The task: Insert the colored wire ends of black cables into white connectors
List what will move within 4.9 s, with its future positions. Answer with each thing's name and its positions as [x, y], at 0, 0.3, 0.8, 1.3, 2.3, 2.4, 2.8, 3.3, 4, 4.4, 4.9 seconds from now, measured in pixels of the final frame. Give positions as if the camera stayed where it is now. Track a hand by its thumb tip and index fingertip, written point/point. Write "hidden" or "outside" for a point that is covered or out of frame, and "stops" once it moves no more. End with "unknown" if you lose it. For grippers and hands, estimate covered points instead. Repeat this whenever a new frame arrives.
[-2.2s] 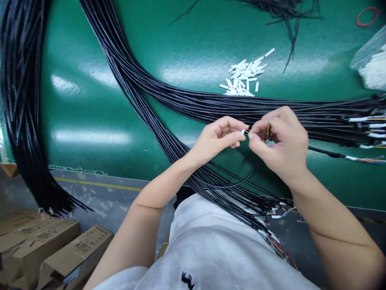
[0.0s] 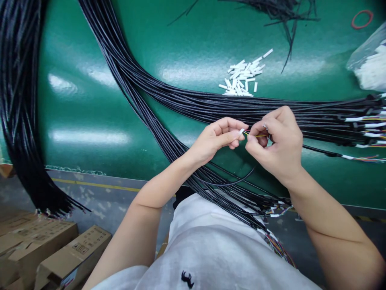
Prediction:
white connector: [241, 131] [242, 132] [242, 133] [243, 134] [234, 127] [232, 126] [232, 125] hidden hidden [241, 132] [241, 133]
left hand: [247, 131]/[245, 128] [246, 132]/[246, 129] [251, 134]/[246, 130] [249, 137]/[246, 132] [237, 126]/[237, 122] [236, 126]/[236, 122] [235, 125]/[235, 121] [248, 122]/[237, 127] [248, 129]/[243, 132] [245, 133]/[243, 128] [251, 137]/[241, 130]
right hand: [247, 135]/[253, 140] [250, 135]/[253, 140] [250, 134]/[253, 139] [247, 135]/[249, 140] [259, 117]/[267, 121] [263, 114]/[269, 119] [261, 114]/[269, 119] [243, 134]/[255, 131] [247, 133]/[252, 138] [248, 134]/[250, 138] [249, 134]/[248, 139]

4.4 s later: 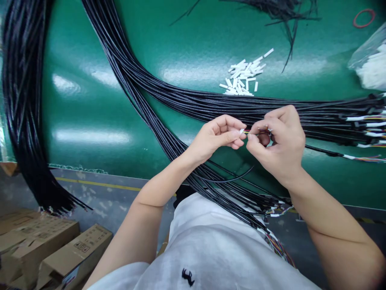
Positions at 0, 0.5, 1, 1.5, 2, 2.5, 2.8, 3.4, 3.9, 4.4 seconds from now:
white connector: [242, 131] [242, 132] [241, 137] [241, 139] [235, 126] [233, 124] [233, 124] hidden hidden hidden
left hand: [246, 132]/[243, 127] [251, 135]/[241, 129] [251, 144]/[239, 134] [248, 146]/[237, 136] [242, 126]/[234, 122] [241, 124]/[233, 121] [241, 123]/[233, 120] [248, 128]/[238, 129] [253, 134]/[239, 134] [250, 131]/[241, 130]
right hand: [249, 133]/[250, 137] [249, 133]/[248, 138] [248, 137]/[247, 141] [249, 139]/[248, 143] [265, 113]/[269, 119] [264, 112]/[267, 120] [261, 113]/[265, 120] [249, 133]/[255, 140] [241, 139]/[249, 138] [249, 134]/[250, 139]

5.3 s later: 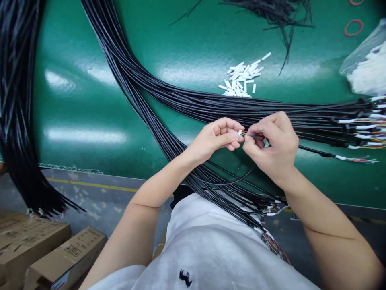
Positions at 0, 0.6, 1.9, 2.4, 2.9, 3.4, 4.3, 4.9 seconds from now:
left hand: [245, 132]/[241, 130] [249, 137]/[238, 133] [240, 125]/[239, 126] [246, 125]/[242, 128] [244, 124]/[240, 127] [246, 126]/[243, 125] [245, 134]/[242, 130] [245, 137]/[243, 128]
right hand: [249, 135]/[246, 139] [245, 138]/[243, 141] [251, 123]/[257, 127] [251, 123]/[258, 126] [255, 126]/[260, 129] [248, 137]/[248, 141] [245, 135]/[244, 141] [249, 134]/[247, 137]

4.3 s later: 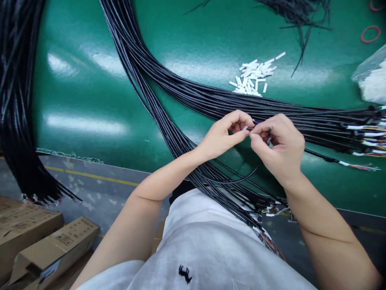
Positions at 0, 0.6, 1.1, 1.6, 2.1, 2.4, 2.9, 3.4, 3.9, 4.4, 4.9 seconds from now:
white connector: [245, 129] [249, 130] [248, 131] [249, 132] [245, 124] [244, 125] [241, 127] [241, 125] [241, 124] [246, 121] [248, 118]
left hand: [254, 133]/[251, 128] [255, 135]/[252, 127] [256, 140]/[251, 127] [259, 143]/[249, 130] [254, 128]/[248, 121] [254, 129]/[246, 123] [253, 133]/[246, 126] [250, 127]/[246, 125] [252, 127]/[249, 124] [251, 139]/[244, 133] [254, 134]/[241, 122]
right hand: [254, 134]/[253, 140] [256, 133]/[255, 136] [255, 134]/[255, 138] [254, 135]/[252, 140] [271, 116]/[272, 121] [268, 118]/[269, 124] [260, 129]/[267, 135] [268, 127]/[257, 130] [258, 128]/[250, 129] [264, 121]/[261, 124] [250, 136]/[246, 130]

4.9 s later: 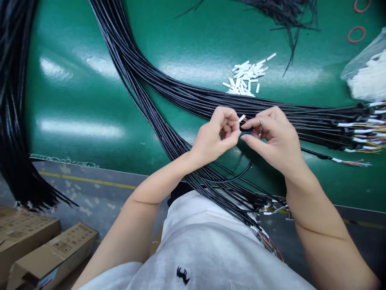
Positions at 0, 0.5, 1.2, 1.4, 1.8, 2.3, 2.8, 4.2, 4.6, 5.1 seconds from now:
white connector: [241, 118] [241, 123] [243, 125] [244, 126] [242, 127] [241, 126] [242, 126] [243, 132] [242, 133] [240, 123]
left hand: [247, 134]/[234, 122] [244, 141]/[242, 137] [244, 122]/[240, 110] [248, 127]/[250, 123] [249, 126]/[245, 125] [249, 126]/[244, 125] [249, 124]/[245, 124] [249, 142]/[245, 128] [251, 144]/[242, 130] [248, 126]/[245, 121]
right hand: [244, 136]/[240, 130] [245, 137]/[241, 133] [247, 133]/[245, 136] [247, 134]/[246, 137] [249, 133]/[249, 138] [254, 130]/[250, 136] [252, 130]/[248, 135] [251, 134]/[250, 140] [249, 134]/[246, 140] [249, 131]/[245, 131]

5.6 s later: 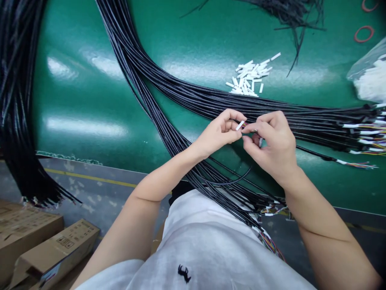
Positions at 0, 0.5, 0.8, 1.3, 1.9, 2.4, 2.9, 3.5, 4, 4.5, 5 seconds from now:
left hand: [247, 136]/[245, 121] [251, 131]/[250, 124] [252, 132]/[249, 125] [251, 130]/[248, 126] [246, 128]/[244, 119] [242, 124]/[243, 117] [242, 128]/[245, 121] [254, 126]/[248, 125] [257, 128]/[245, 130] [254, 124]/[244, 127] [254, 133]/[248, 132]
right hand: [248, 134]/[241, 133] [253, 134]/[250, 137] [255, 134]/[252, 137] [254, 133]/[250, 138] [250, 133]/[254, 125] [265, 116]/[264, 124] [267, 118]/[263, 125] [260, 126]/[263, 140] [252, 131]/[255, 128] [250, 131]/[253, 133] [249, 134]/[254, 132]

